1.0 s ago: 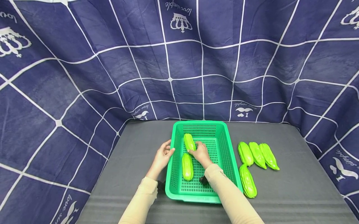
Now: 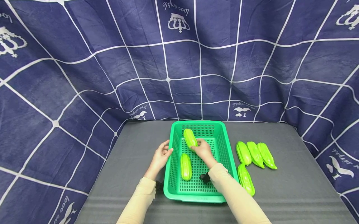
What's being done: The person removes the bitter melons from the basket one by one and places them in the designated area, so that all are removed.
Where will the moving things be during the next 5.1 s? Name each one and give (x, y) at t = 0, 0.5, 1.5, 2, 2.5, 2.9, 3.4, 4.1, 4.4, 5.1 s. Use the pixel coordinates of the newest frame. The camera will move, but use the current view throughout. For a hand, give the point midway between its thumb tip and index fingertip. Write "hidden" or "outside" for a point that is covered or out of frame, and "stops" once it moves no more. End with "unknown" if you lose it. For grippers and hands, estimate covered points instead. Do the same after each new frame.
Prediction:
green bitter melon: (190, 139) (194, 134) (216, 132) (236, 140) (253, 157) (257, 172) (258, 178) (258, 181) stops
right hand: (192, 145) (196, 140) (220, 139) (241, 147) (259, 165) (262, 177) (263, 183) (263, 187) (262, 187) (270, 175)

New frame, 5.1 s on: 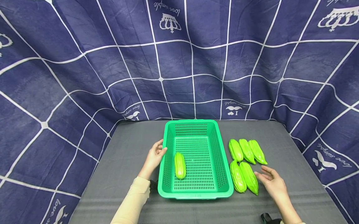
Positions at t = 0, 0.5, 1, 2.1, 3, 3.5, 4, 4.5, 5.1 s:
green bitter melon: (180, 166) (180, 166) (180, 166) (180, 166) (180, 166) (180, 166) (180, 165) (178, 163) (178, 158)
right hand: (260, 170) (252, 157) (226, 145) (180, 147) (176, 154) (177, 159) (177, 164) (176, 162) (177, 154)

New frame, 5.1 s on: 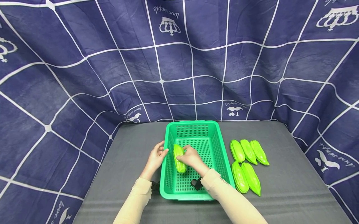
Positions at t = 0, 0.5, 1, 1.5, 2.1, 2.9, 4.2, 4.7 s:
green bitter melon: (179, 159) (188, 150) (206, 143) (236, 142) (263, 156) (266, 176) (265, 181) (265, 181)
right hand: (178, 155) (188, 146) (208, 139) (240, 139) (268, 154) (270, 170) (268, 178) (269, 173)

